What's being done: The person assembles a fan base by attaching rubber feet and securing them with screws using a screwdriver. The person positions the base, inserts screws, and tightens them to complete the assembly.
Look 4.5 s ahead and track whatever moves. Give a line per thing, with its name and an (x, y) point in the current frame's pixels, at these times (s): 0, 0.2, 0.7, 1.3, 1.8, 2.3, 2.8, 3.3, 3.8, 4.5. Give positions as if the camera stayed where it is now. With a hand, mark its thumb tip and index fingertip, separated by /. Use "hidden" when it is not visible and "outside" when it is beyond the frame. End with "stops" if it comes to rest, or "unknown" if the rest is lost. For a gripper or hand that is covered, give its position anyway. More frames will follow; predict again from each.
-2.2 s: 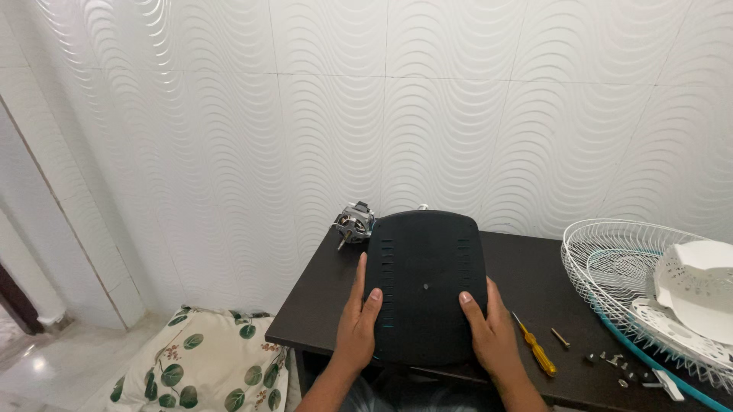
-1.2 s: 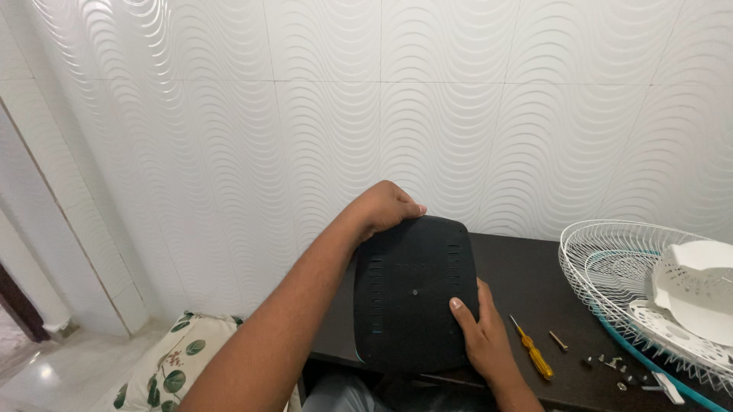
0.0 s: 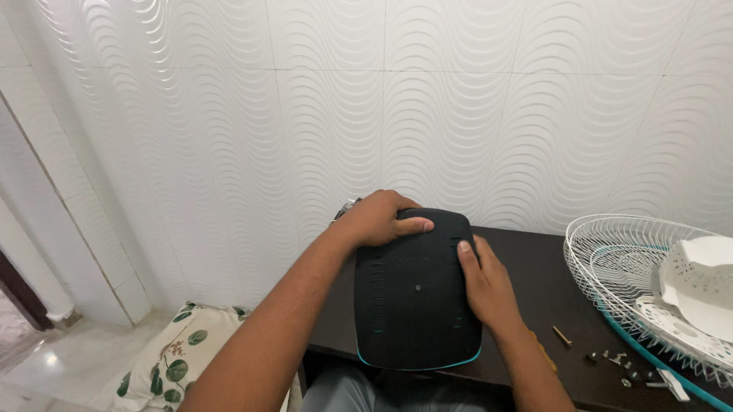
black fan base with teal rim: (418, 288) (417, 291) (415, 292) (414, 290) (409, 274) (400, 268) (400, 265) (403, 267) (415, 271) (422, 271)
left hand: (431, 231)/(421, 221) (435, 236)/(423, 218) (405, 242)/(394, 211) (398, 244)/(384, 207) (384, 248)/(362, 219) (363, 265)/(361, 270) (361, 262)/(363, 273) (349, 262)/(361, 261) (352, 267)/(372, 290) (396, 298)/(386, 281)
right hand: (465, 244)/(460, 240) (465, 242)/(455, 238) (454, 255)/(470, 227) (459, 215)/(442, 228) (459, 270)/(455, 264) (423, 328)/(443, 274) (457, 287)/(454, 283) (453, 289)/(445, 279) (448, 296)/(457, 291) (444, 290)/(460, 286)

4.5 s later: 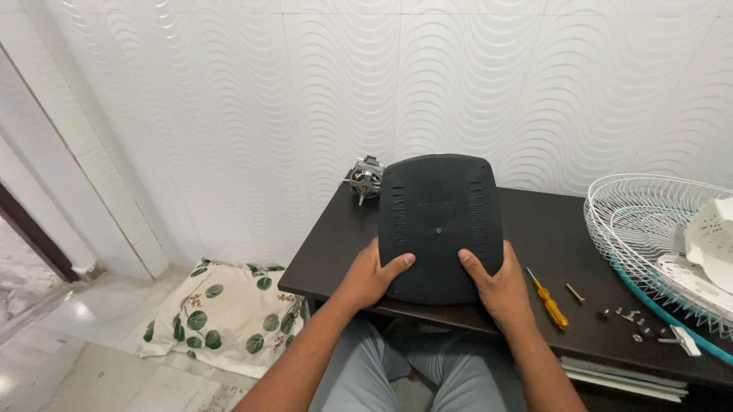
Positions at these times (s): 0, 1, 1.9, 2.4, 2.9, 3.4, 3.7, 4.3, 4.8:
black fan base with teal rim: (439, 230) (443, 244) (451, 247) (452, 248) (452, 245) (459, 246) (456, 245) (450, 242) (444, 241)
left hand: (411, 257)/(401, 240) (425, 195)/(410, 171) (400, 244)/(392, 234) (397, 247)/(394, 248) (395, 250)/(364, 216) (402, 259)/(382, 209) (413, 230)/(386, 198) (406, 229)/(386, 202) (401, 229)/(383, 206)
right hand: (462, 250)/(477, 246) (474, 252)/(481, 247) (498, 240)/(516, 247) (503, 240)/(513, 249) (512, 242)/(520, 242) (520, 248)/(530, 235) (516, 248)/(528, 235) (514, 250)/(536, 234) (594, 319)/(593, 317)

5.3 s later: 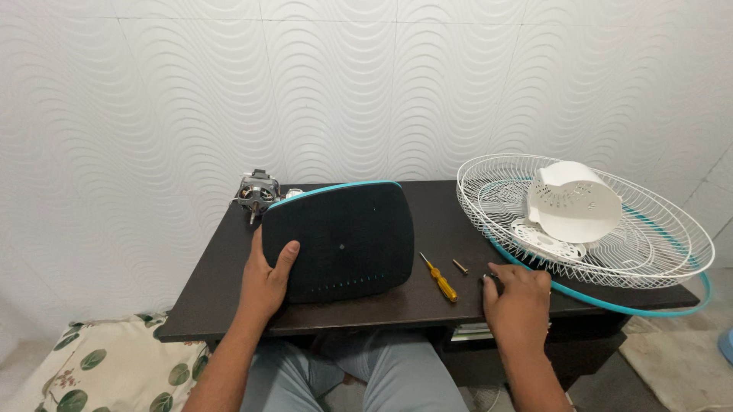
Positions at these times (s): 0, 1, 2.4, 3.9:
black rubber foot: (484, 278) (473, 258) (404, 272) (402, 269)
right hand: (487, 282)/(493, 266) (481, 259)/(469, 256) (407, 279)/(409, 270) (402, 267)/(410, 242)

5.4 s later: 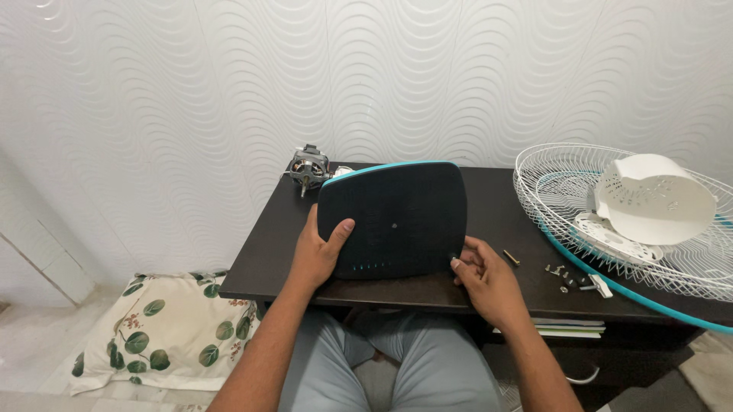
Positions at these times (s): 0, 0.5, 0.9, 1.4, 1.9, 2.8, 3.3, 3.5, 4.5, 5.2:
yellow screwdriver: (480, 254) (480, 254) (504, 261) (489, 296) (485, 288) (481, 287) (478, 286) (477, 283) (488, 292) (472, 283)
right hand: (455, 262)/(460, 240) (492, 267)/(504, 271) (504, 273)/(513, 268) (489, 306)/(497, 288) (482, 298)/(489, 279) (481, 296)/(488, 280) (480, 295)/(486, 277) (478, 294)/(486, 278) (487, 296)/(496, 285) (479, 294)/(485, 281)

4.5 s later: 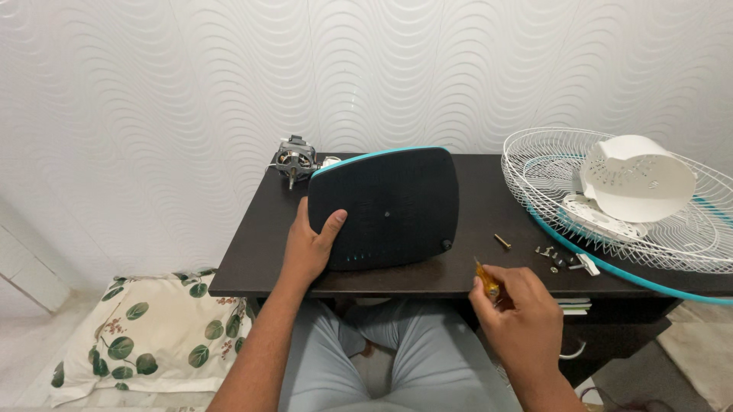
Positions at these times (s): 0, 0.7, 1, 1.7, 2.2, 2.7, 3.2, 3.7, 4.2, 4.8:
yellow screwdriver: (486, 279) (470, 271) (470, 273) (467, 272) (466, 271) (464, 273) (466, 273) (466, 271) (467, 271) (471, 266)
left hand: (344, 211)/(328, 206) (344, 211)/(328, 205) (344, 210)/(328, 204) (344, 210)/(329, 207) (344, 210)/(329, 206) (344, 210)/(328, 204) (345, 209)/(330, 206) (345, 210)/(329, 205) (356, 219)/(328, 197) (356, 220)/(328, 194)
right hand: (478, 282)/(486, 270) (471, 281)/(476, 267) (468, 283)/(473, 269) (464, 286)/(467, 269) (462, 287)/(465, 270) (460, 289)/(464, 271) (462, 289)/(465, 270) (458, 279)/(469, 269) (463, 286)/(481, 274) (470, 276)/(485, 261)

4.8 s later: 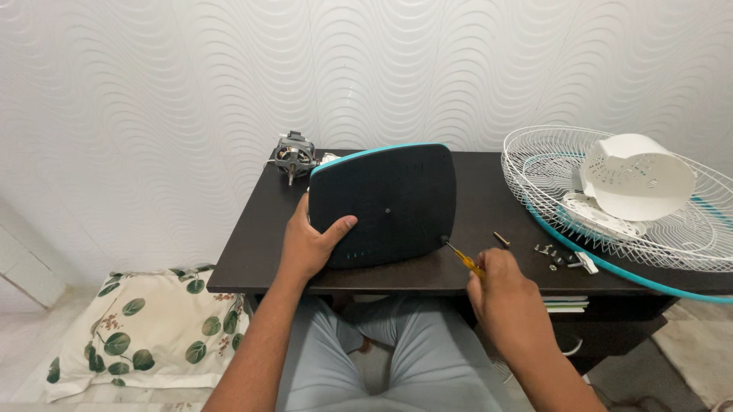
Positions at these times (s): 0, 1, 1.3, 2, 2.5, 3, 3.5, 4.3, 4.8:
yellow screwdriver: (471, 264) (479, 256) (480, 259) (477, 254) (480, 255) (480, 256) (485, 256) (480, 255) (477, 262)
left hand: (356, 218)/(328, 192) (356, 231)/(349, 204) stops
right hand: (470, 275)/(484, 260) (481, 256)/(490, 260) (481, 268)/(494, 254) (482, 261)/(490, 257) (484, 265)/(490, 256) (481, 267)/(487, 255) (481, 266)/(497, 248) (481, 265)/(490, 252) (473, 271)/(481, 257)

